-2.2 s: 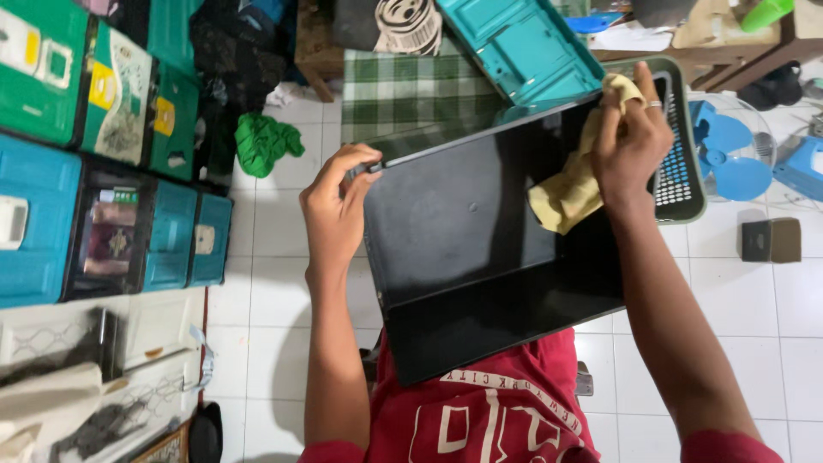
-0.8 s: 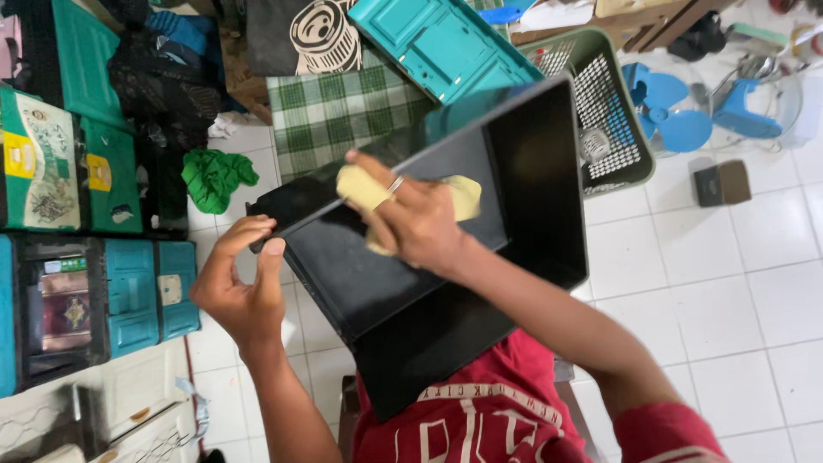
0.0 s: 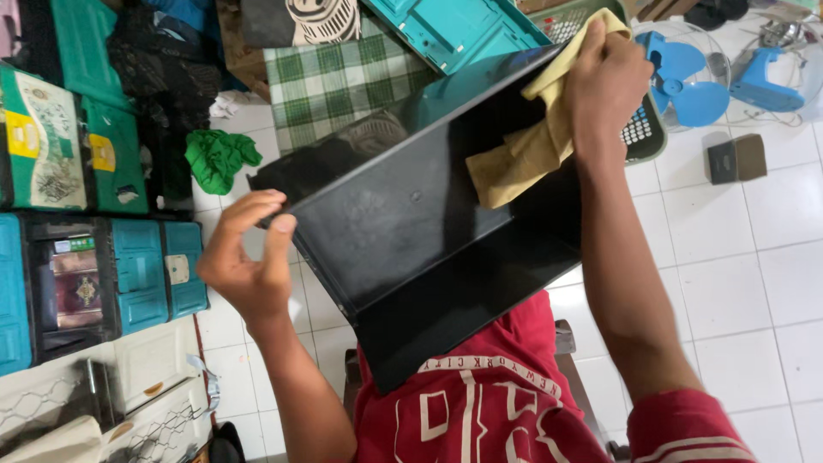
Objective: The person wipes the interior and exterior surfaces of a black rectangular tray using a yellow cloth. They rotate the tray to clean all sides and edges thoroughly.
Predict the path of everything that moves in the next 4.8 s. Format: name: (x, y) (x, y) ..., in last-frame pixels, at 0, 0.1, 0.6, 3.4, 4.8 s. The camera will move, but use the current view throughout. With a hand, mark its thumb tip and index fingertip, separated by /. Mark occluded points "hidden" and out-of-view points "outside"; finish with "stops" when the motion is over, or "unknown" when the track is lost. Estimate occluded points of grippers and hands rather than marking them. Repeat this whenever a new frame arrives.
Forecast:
black rectangular plastic tray: (431, 219) (428, 221) (427, 215) (419, 192) (429, 182)
yellow cleaning cloth: (540, 129) (541, 143) (537, 200) (669, 320) (429, 313)
left hand: (285, 215)/(272, 207) (278, 208)/(265, 201) (247, 183)/(238, 178) (339, 138)/(315, 102) (288, 302)/(311, 314)
right hand: (599, 23)/(592, 58) (593, 42)/(591, 80) (572, 132)/(578, 161) (611, 335)/(590, 320) (452, 317)/(449, 305)

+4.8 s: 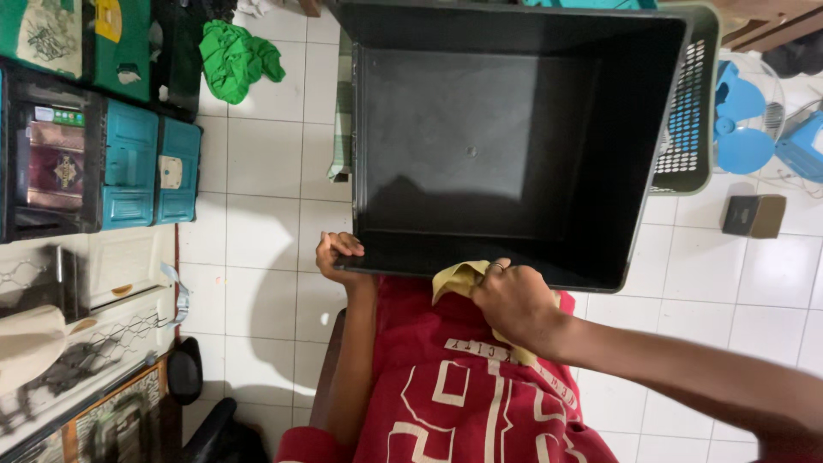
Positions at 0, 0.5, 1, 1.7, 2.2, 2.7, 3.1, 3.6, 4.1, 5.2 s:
yellow cleaning cloth: (469, 283) (439, 282) (598, 318) (561, 316) (370, 320) (375, 317) (406, 306) (520, 305) (424, 284) (424, 288)
left hand: (319, 235)/(340, 253) (314, 241)/(333, 258) (316, 238)/(339, 253) (299, 233)/(322, 250) (319, 250)/(337, 257) (318, 248)/(335, 243) (313, 243)/(337, 256) (321, 227)/(345, 242) (328, 231)/(347, 253) (322, 229)/(341, 254)
right hand: (493, 293)/(491, 280) (405, 291)/(411, 295) (595, 312)/(598, 289) (475, 324)/(458, 305) (352, 284)/(363, 282) (356, 281)/(356, 274) (435, 290)/(430, 271) (530, 298)/(516, 282) (369, 281)/(362, 274) (346, 267)/(343, 251)

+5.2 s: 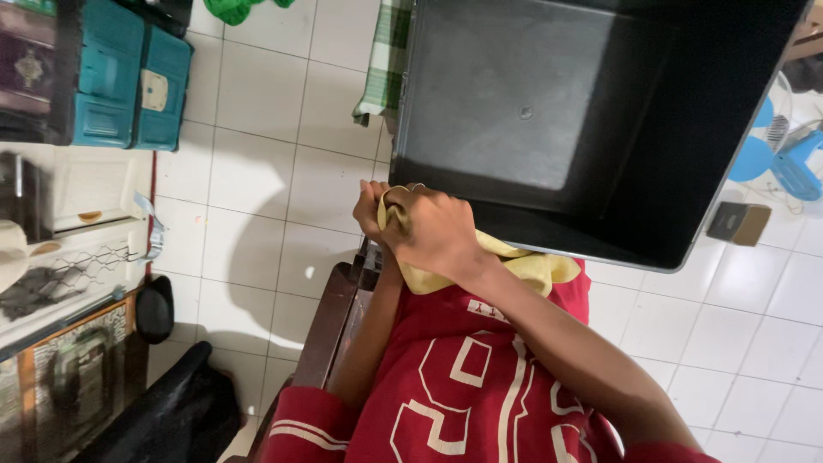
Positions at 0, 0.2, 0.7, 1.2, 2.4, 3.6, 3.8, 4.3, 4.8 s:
black rectangular plastic tray: (572, 116) (584, 119) (604, 125) (602, 113) (579, 135) (634, 98) (589, 107) (647, 79) (584, 26)
yellow cleaning cloth: (476, 257) (484, 256) (472, 248) (695, 322) (705, 291) (656, 264) (648, 265) (646, 253) (766, 215)
left hand: (361, 180)/(378, 211) (364, 177)/(377, 208) (367, 187)/(391, 210) (353, 186)/(384, 204) (355, 187)/(386, 216) (446, 196)/(448, 224) (573, 265)/(570, 231) (556, 228)/(574, 213) (580, 142)/(582, 128)
right hand: (392, 224)/(391, 206) (392, 222)/(394, 209) (447, 223)/(445, 208) (706, 280)/(700, 250) (691, 294)/(696, 283) (701, 237)/(685, 217) (702, 236)/(685, 215) (695, 243)/(670, 222) outside

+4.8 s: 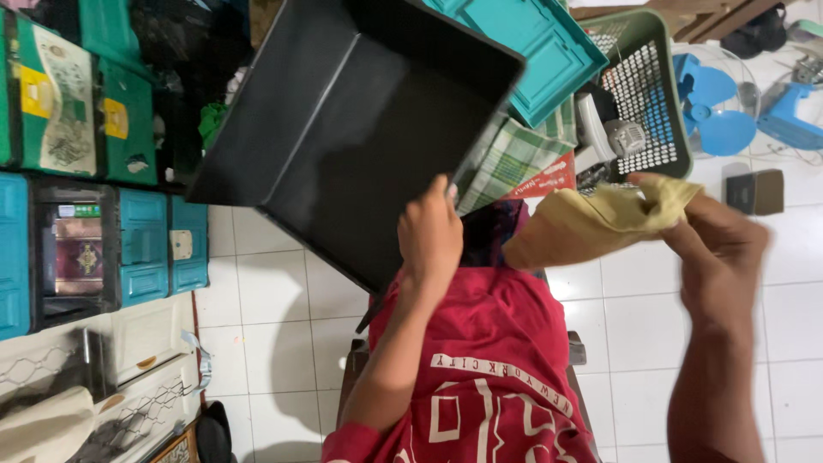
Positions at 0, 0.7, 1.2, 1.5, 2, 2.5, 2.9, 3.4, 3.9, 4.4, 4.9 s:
black rectangular plastic tray: (366, 135) (374, 137) (374, 137) (381, 122) (324, 124) (341, 169) (460, 156) (463, 154) (465, 160) (465, 266) (482, 247)
yellow cleaning cloth: (604, 219) (631, 192) (607, 211) (606, 239) (572, 225) (659, 179) (672, 36) outside outside (481, 96) (493, 73)
left hand: (451, 195)/(451, 182) (572, 227)/(570, 169) (596, 212)/(620, 184) (494, 206)/(465, 169) (345, 198)/(332, 190) (313, 244)/(288, 201) (416, 213)/(423, 199) (417, 202)/(414, 224) (422, 204)/(417, 219) (420, 208)/(381, 164) (382, 146)/(388, 111)
right hand: (665, 221)/(652, 198) (641, 191)/(655, 150) (582, 240)/(597, 179) (631, 199)/(610, 199) (611, 190)/(577, 180) (737, 146)/(694, 127) (663, 67)/outside outside (606, 32)/outside (592, 284)/(514, 244) (498, 237)/(492, 146)

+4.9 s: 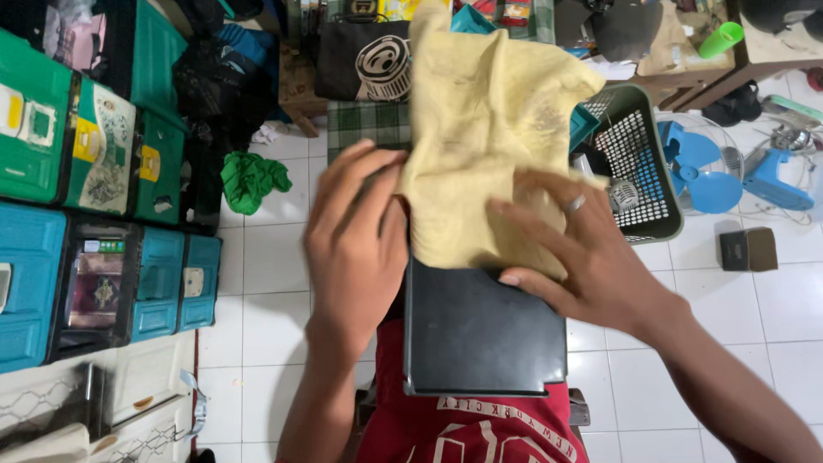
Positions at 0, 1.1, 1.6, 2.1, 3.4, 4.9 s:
black rectangular plastic tray: (486, 289) (486, 289) (481, 355) (488, 194) stops
yellow cleaning cloth: (495, 144) (509, 210) (477, 193) (479, 204) (628, 129) (578, 142)
left hand: (401, 200)/(407, 172) (381, 287)/(350, 220) (388, 100)/(408, 102) (542, 45)/(515, 5) (484, 246)/(500, 231) (572, 214)/(536, 132)
right hand: (500, 280)/(495, 202) (672, 323)/(652, 261) (430, 120)/(443, 52) (458, 141)/(444, 98) (546, 163)/(544, 115) (577, 165)/(552, 108)

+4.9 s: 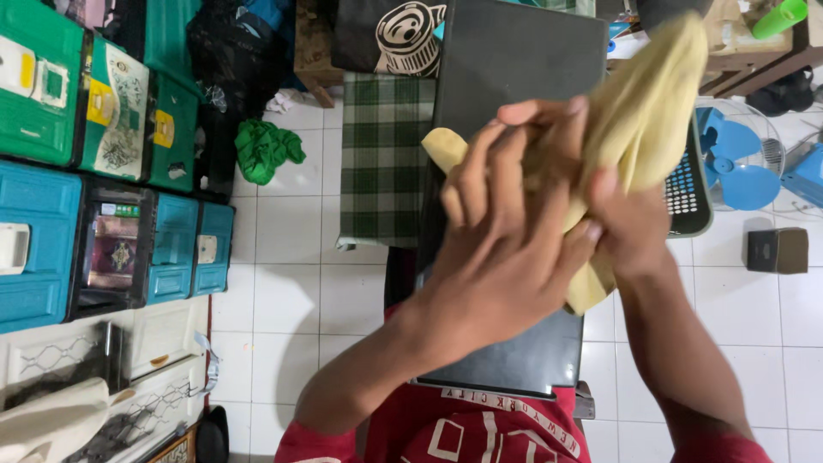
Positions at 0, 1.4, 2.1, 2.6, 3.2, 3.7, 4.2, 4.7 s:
black rectangular plastic tray: (512, 193) (489, 224) (495, 199) (509, 203) (503, 196) (503, 204) (501, 211) (499, 224)
yellow cleaning cloth: (617, 148) (569, 138) (539, 299) (539, 161) (558, 284) (562, 106) (548, 347) (638, 193)
left hand: (602, 225)/(571, 134) (409, 114)/(416, 87) (415, 110)/(416, 88) (438, 117)/(448, 101) (429, 135)/(441, 158) (425, 135)/(438, 126) (426, 139)/(426, 175) (430, 144)/(440, 172)
right hand: (616, 176)/(590, 106) (484, 217)/(511, 193) (490, 391)/(474, 353) (512, 211)/(512, 196) (493, 377)/(496, 361) (539, 154)/(590, 158) (548, 408)/(552, 380) (581, 233)/(607, 227)

